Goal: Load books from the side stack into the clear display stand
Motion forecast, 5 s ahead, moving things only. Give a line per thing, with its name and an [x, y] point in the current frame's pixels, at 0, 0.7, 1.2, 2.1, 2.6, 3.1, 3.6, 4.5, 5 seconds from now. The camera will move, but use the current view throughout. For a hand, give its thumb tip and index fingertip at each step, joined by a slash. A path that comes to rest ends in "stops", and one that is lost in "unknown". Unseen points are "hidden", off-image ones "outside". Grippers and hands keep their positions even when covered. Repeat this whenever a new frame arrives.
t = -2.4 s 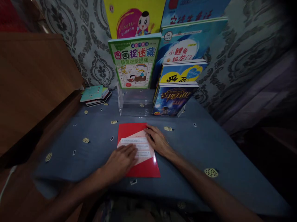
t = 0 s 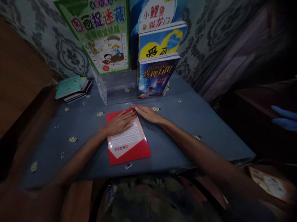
red picture puzzle book: [126, 135] [126, 134] [126, 132] [128, 125] stops
left hand: [133, 124]/[138, 115] [139, 146]/[148, 136] [142, 162]/[153, 152] [140, 146]/[146, 136] [106, 112]/[112, 108] [105, 113]/[110, 106] [105, 113]/[110, 106] [111, 120]/[112, 110] [105, 159]/[114, 148]
right hand: [134, 108]/[128, 107] [134, 114]/[128, 110] [133, 115]/[128, 111] [135, 119]/[130, 113] [127, 120]/[123, 115] [110, 119]/[106, 117] [110, 137]/[105, 136] [119, 159]/[111, 156] [152, 149]/[142, 142]

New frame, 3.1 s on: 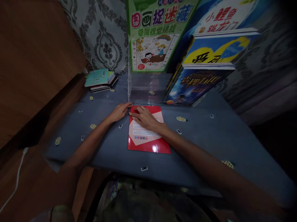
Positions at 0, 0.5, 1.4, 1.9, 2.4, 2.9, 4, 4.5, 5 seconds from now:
red picture puzzle book: [148, 128] [147, 128] [149, 127] [151, 127] [152, 126] [152, 128] [149, 138] stops
left hand: [128, 109]/[134, 104] [128, 109]/[134, 104] [133, 117]/[134, 108] [122, 155]/[135, 147] [154, 170]/[163, 157] [151, 129]/[153, 120] [138, 120]/[139, 113] [141, 116]/[141, 112] [142, 117]/[141, 111]
right hand: [132, 117]/[128, 113] [131, 135]/[125, 132] [136, 159]/[128, 153] [176, 160]/[167, 149] [179, 160]/[172, 146] [176, 149]/[168, 141] [141, 119]/[137, 113] [144, 119]/[141, 112] [158, 119]/[153, 112]

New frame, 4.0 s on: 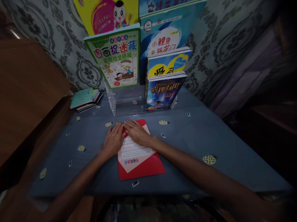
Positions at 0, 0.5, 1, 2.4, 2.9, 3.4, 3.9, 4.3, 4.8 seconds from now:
red picture puzzle book: [137, 149] [137, 149] [136, 149] [137, 148] [136, 150] [133, 142] [132, 139] stops
left hand: [124, 133]/[124, 125] [126, 128]/[126, 124] [127, 129]/[126, 123] [146, 134]/[151, 130] [148, 140]/[153, 135] [143, 132]/[145, 126] [152, 145]/[156, 138] [158, 160]/[164, 149] [152, 164]/[159, 151]
right hand: [126, 131]/[122, 125] [129, 131]/[126, 124] [141, 128]/[137, 122] [152, 162]/[147, 142] [158, 178]/[150, 152] [157, 156]/[150, 144] [155, 152]/[153, 143] [156, 151]/[153, 138] [156, 152]/[148, 142]

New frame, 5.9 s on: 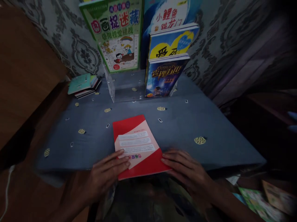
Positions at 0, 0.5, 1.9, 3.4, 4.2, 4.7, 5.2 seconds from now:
red picture puzzle book: [136, 146] [144, 121] [143, 126] [142, 126] [141, 125] [142, 125] [143, 123]
left hand: [118, 173]/[130, 164] [121, 97]/[118, 95] [134, 112]/[134, 106] [140, 111]/[141, 105] [154, 117]/[159, 113] [159, 139]/[166, 133] [160, 149]/[169, 148]
right hand: [171, 167]/[161, 158] [160, 118]/[155, 116] [142, 119]/[139, 112] [150, 107]/[145, 103] [152, 100]/[147, 102] [149, 105]/[145, 104] [150, 108]/[145, 104]

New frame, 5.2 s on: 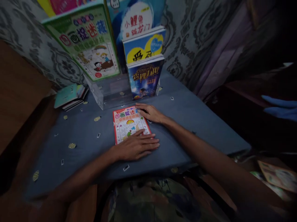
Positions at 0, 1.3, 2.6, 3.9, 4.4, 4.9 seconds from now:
red picture puzzle book: [132, 128] [120, 125] stops
left hand: [151, 152]/[160, 149] [136, 119]/[143, 113] [133, 147]/[143, 143] [143, 139]/[145, 132] [142, 116]/[145, 113] [145, 149]/[148, 136]
right hand: [137, 111]/[133, 107] [143, 112]/[138, 112] [141, 125]/[135, 123] [139, 112]/[132, 110] [141, 108]/[135, 105] [140, 111]/[134, 108]

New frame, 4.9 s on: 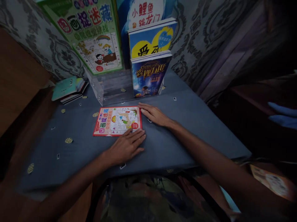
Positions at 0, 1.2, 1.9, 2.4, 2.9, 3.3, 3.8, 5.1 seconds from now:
red picture puzzle book: [119, 121] [119, 122] [123, 131] [121, 135] [123, 135] [121, 134] [121, 135] [116, 115]
left hand: [143, 149]/[147, 136] [103, 142]/[104, 132] [103, 134]/[105, 126] [108, 126]/[110, 117] [108, 125]/[110, 117] [108, 126]/[110, 117] [105, 122]/[104, 114] unknown
right hand: [141, 110]/[134, 107] [103, 124]/[98, 121] [136, 130]/[132, 123] [118, 131]/[111, 125] [123, 117]/[123, 109] [126, 143]/[127, 124] [130, 156]/[129, 132] [135, 115]/[132, 113]

